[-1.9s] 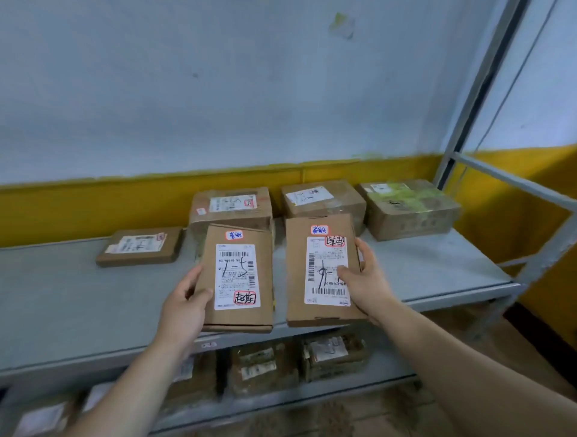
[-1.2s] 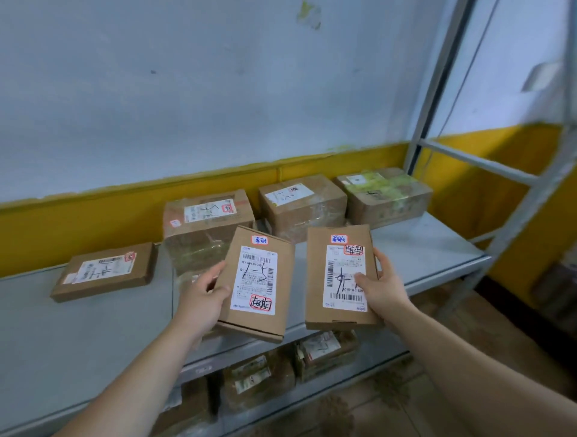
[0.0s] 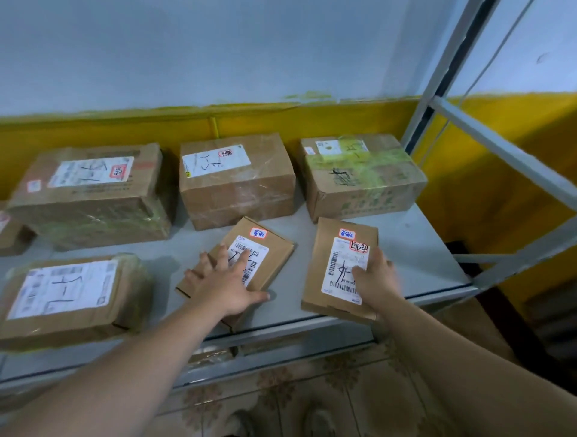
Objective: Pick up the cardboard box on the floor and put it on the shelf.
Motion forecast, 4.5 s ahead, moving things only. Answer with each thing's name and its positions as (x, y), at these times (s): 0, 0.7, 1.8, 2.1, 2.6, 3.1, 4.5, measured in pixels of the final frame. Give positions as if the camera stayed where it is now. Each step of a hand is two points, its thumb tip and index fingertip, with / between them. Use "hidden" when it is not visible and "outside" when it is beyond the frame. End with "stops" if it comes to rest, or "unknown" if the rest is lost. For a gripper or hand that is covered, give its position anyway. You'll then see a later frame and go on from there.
flat cardboard box marked 1-5: (237, 268) (245, 277) (251, 277) (255, 274) stops
flat cardboard box marked 1-4: (343, 269) (382, 270) (371, 263) (382, 263) (338, 216) outside outside
left hand: (273, 294)/(245, 248) (276, 300)/(259, 243) (320, 279)/(302, 245) (362, 284)/(334, 261) (299, 229)/(271, 194) outside outside
right hand: (357, 264)/(368, 247) (344, 258)/(348, 238) (380, 235)/(397, 220) (400, 241)/(408, 243) (367, 211)/(372, 203) outside/(24, 241) outside

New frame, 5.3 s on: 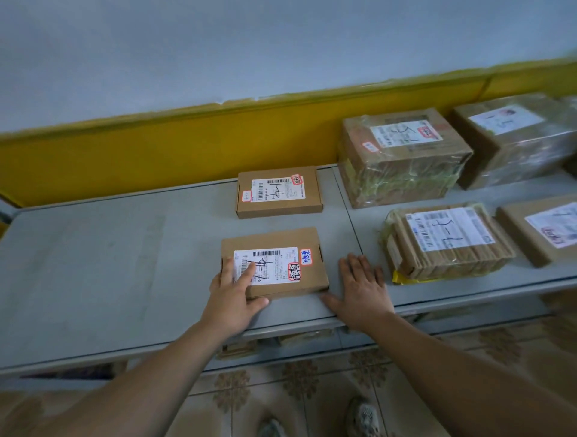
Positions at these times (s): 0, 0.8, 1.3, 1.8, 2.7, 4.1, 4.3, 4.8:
flat cardboard box marked 1-4: (273, 262) (310, 264) (313, 267) (313, 267) hidden hidden hidden hidden
left hand: (267, 295)/(250, 259) (303, 298)/(282, 262) (297, 295)/(275, 256) (84, 403)/(65, 348) outside outside outside outside
right hand: (321, 288)/(343, 255) (395, 236)/(405, 206) (395, 236)/(406, 208) (149, 304)/(172, 257) outside outside outside (5, 348)/(22, 341)

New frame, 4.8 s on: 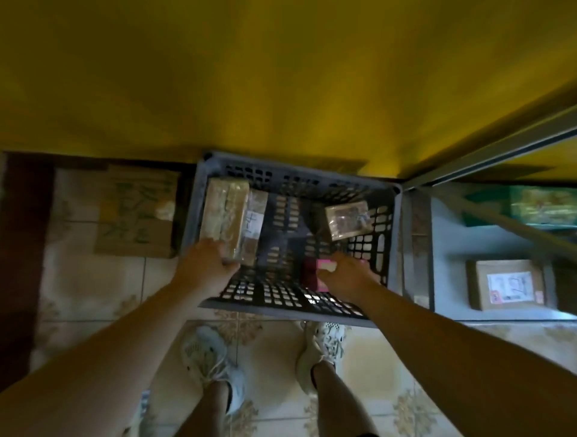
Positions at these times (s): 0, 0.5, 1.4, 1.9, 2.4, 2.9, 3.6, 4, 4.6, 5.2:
pink cardboard box: (326, 275) (334, 263) (298, 259) (300, 247) (308, 244) (301, 248) (278, 221) (279, 225) (275, 233) (172, 184)
left hand: (239, 260)/(232, 250) (253, 255)/(237, 229) (294, 268)/(299, 230) (288, 234)/(277, 226) (310, 254)/(308, 230) (300, 247)/(283, 222) (262, 231)/(262, 214) (260, 237)/(263, 222) (253, 238)/(255, 226) unknown
right hand: (320, 268)/(325, 255) (328, 276)/(327, 241) (319, 243)/(322, 221) (326, 225)/(342, 213) (307, 208)/(313, 203) (300, 226)/(338, 202) (326, 245)/(335, 202) (333, 240)/(326, 208) (345, 223)/(362, 195) unknown

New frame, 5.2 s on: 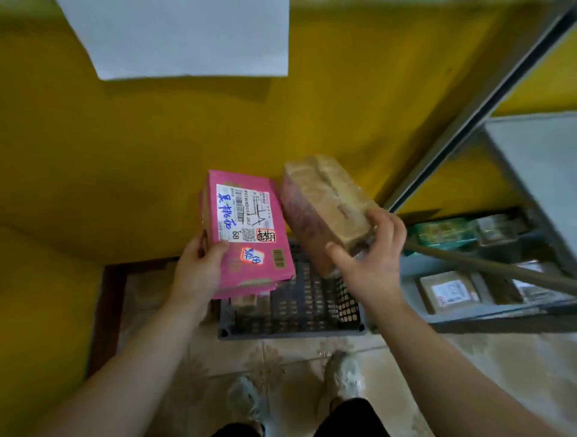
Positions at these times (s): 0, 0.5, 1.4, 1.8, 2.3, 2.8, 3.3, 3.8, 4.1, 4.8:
pink cardboard box: (247, 234) (259, 187) hidden outside hidden hidden outside outside outside outside
tape-wrapped brown cardboard box: (326, 212) outside hidden hidden hidden hidden hidden outside outside outside
left hand: (224, 239)/(223, 227) (222, 195)/(205, 178) unknown
right hand: (326, 245)/(366, 209) (419, 266)/(471, 175) unknown

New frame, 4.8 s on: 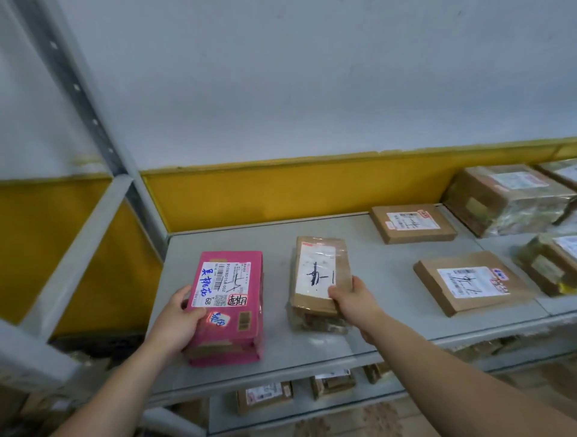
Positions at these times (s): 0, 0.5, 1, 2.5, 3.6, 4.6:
pink cardboard box: (225, 305) (227, 305) (228, 302) (229, 304) (226, 305) (423, 260)
tape-wrapped brown cardboard box: (320, 282) (319, 264) (332, 238) (329, 218) (326, 225) (326, 225)
left hand: (210, 305)/(202, 286) (253, 280)/(227, 261) (260, 269)/(231, 250) (257, 273)/(229, 252) (221, 294)/(195, 273) (395, 259)/(383, 235)
right hand: (330, 288)/(339, 276) (306, 270)/(309, 246) (312, 238)/(319, 219) (302, 226)/(311, 210) (290, 258)/(297, 232) (454, 286)/(458, 273)

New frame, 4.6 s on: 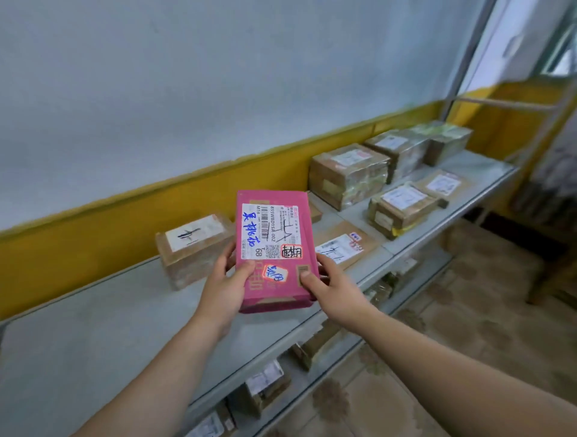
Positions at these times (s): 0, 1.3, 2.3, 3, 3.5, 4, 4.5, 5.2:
pink cardboard box: (275, 250) (521, 148) (497, 152) (503, 146) (509, 145) (506, 146) (521, 144) (531, 142)
left hand: (252, 258)/(238, 239) (494, 152)/(485, 147) (480, 151)/(472, 146) (498, 166)/(466, 153) (490, 171)/(475, 154) (498, 168)/(478, 154) (506, 164)/(482, 151) (505, 198)/(476, 187)
right hand: (299, 265)/(308, 250) (529, 178)/(532, 173) (507, 166)/(501, 158) (502, 174)/(495, 166) (505, 149)/(495, 142) (498, 153)/(488, 144) (503, 150)/(492, 144) (486, 175)/(461, 166)

